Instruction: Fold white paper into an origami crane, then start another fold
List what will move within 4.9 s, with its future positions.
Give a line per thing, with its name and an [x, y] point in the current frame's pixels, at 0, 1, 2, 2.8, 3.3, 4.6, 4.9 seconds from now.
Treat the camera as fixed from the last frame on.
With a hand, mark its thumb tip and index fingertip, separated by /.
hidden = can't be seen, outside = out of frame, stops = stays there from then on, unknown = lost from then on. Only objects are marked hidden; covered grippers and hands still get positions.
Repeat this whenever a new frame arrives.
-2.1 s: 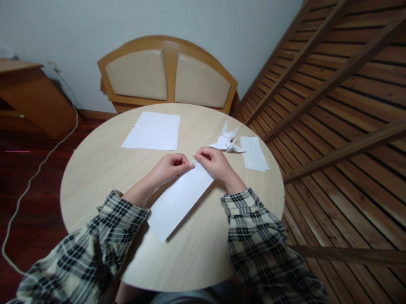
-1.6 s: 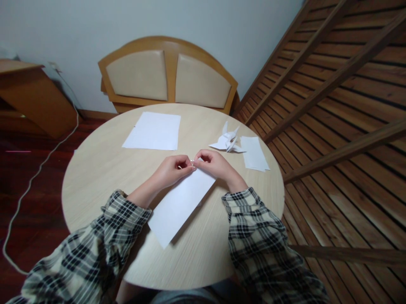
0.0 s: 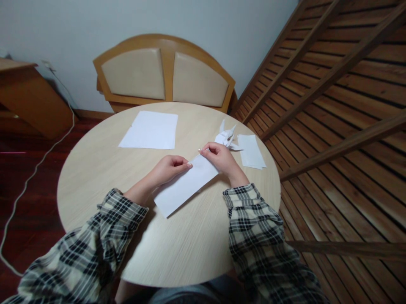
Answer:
partly folded white paper sheet: [186, 183] [183, 185] [203, 168] [188, 176] [183, 173] [169, 184] [170, 185]
left hand: [192, 166]/[189, 172] [189, 167]/[187, 172] [176, 168]/[172, 173] [185, 160]/[184, 165] [180, 159]/[180, 164] [184, 163]/[185, 166] [185, 165]/[185, 168]
right hand: [199, 151]/[202, 155] [184, 159]/[187, 165] [211, 146]/[212, 154] [190, 153]/[193, 160] [201, 148]/[203, 157] [191, 162]/[188, 165] [190, 166]/[188, 169]

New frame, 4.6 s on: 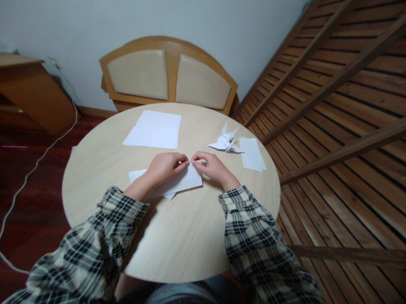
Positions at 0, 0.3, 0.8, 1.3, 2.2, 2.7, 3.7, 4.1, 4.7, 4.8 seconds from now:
partly folded white paper sheet: [171, 182] [171, 183] [177, 181] [175, 174] [168, 167] [160, 161] [169, 170] [162, 166] [167, 170] [167, 170]
left hand: [186, 163]/[187, 166] [187, 164]/[187, 168] [179, 164]/[179, 168] [188, 158]/[187, 163] [185, 157]/[184, 160] [175, 151]/[177, 154] [185, 161]/[185, 165] [179, 155]/[179, 158] [184, 162]/[184, 165] [184, 162]/[184, 165]
right hand: [193, 162]/[191, 164] [192, 165]/[190, 168] [199, 164]/[198, 165] [197, 161]/[196, 162] [200, 161]/[200, 161] [206, 156]/[209, 157] [192, 163]/[193, 165] [203, 155]/[204, 157] [191, 165]/[190, 166] [191, 165]/[191, 166]

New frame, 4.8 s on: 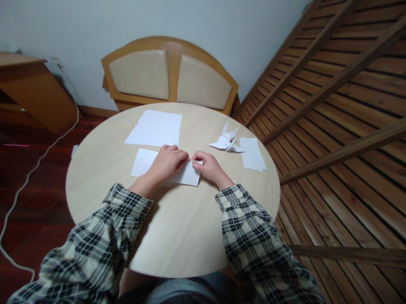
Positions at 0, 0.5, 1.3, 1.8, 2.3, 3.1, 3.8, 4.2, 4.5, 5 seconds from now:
partly folded white paper sheet: [169, 168] [168, 167] [169, 169] [182, 173] [195, 163] [174, 169] [169, 163] [172, 164] [176, 168] [186, 168]
left hand: [185, 160]/[185, 164] [184, 158]/[184, 161] [186, 159]/[185, 163] [181, 159]/[182, 161] [165, 151]/[166, 155] [184, 157]/[184, 160] [180, 152]/[179, 155] [180, 150]/[179, 153] [184, 154]/[182, 157] [183, 154]/[183, 158]
right hand: [193, 164]/[193, 165] [196, 162]/[198, 164] [190, 160]/[188, 165] [198, 157]/[197, 162] [217, 151]/[214, 154] [192, 158]/[189, 161] [200, 157]/[201, 159] [199, 151]/[197, 155] [202, 148]/[199, 159] [205, 148]/[204, 153]

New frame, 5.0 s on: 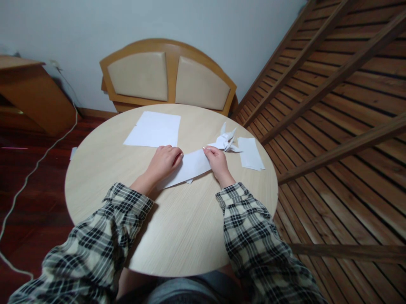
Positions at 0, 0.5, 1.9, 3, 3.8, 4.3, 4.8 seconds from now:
partly folded white paper sheet: [185, 169] [198, 150] [191, 180] [193, 179] [195, 185] stops
left hand: [182, 155]/[181, 159] [158, 144]/[162, 147] [184, 161]/[180, 163] [183, 157]/[182, 161] [185, 166]/[187, 161] stops
right hand: [203, 148]/[202, 153] [224, 143]/[220, 146] [183, 158]/[189, 149] [203, 153]/[204, 154] [202, 161]/[204, 151] stops

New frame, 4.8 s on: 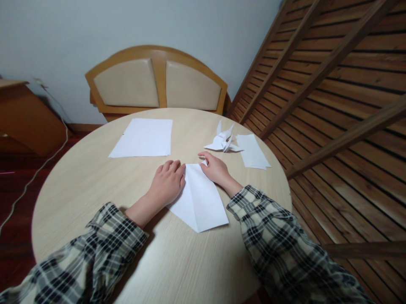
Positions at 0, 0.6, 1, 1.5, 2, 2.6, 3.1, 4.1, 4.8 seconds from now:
partly folded white paper sheet: [197, 197] [193, 196] [191, 196] [190, 195] [189, 196] [196, 194] [193, 204] [194, 202] [195, 205]
left hand: [183, 176]/[185, 166] [183, 175]/[184, 166] [182, 175]/[184, 167] [182, 175]/[183, 166] [182, 175]/[183, 166] [182, 166]/[183, 170] [192, 170]/[191, 173] [192, 172]/[189, 174] [194, 174]/[188, 178]
right hand: [201, 164]/[198, 155] [203, 166]/[195, 159] [202, 168]/[194, 162] [202, 168]/[193, 163] [202, 169]/[193, 163] [206, 154]/[202, 149] [190, 167]/[191, 169] [195, 162]/[193, 164] [196, 160]/[195, 164]

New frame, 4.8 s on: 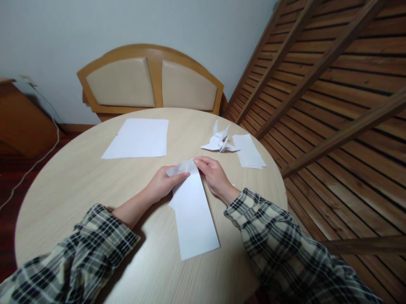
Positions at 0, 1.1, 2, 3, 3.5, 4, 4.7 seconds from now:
partly folded white paper sheet: [192, 207] [198, 209] [198, 213] [197, 211] [196, 203] [195, 195] [193, 197]
left hand: [190, 175]/[184, 179] [180, 169]/[183, 165] [167, 170]/[169, 173] [174, 170]/[175, 172] [170, 160]/[173, 163] [176, 167]/[179, 167] [182, 172]/[187, 171]
right hand: [193, 161]/[191, 164] [186, 176]/[188, 179] [184, 182]/[187, 185] [184, 180]/[187, 182] [187, 173]/[189, 175] [189, 165]/[192, 168] [187, 166]/[188, 169]

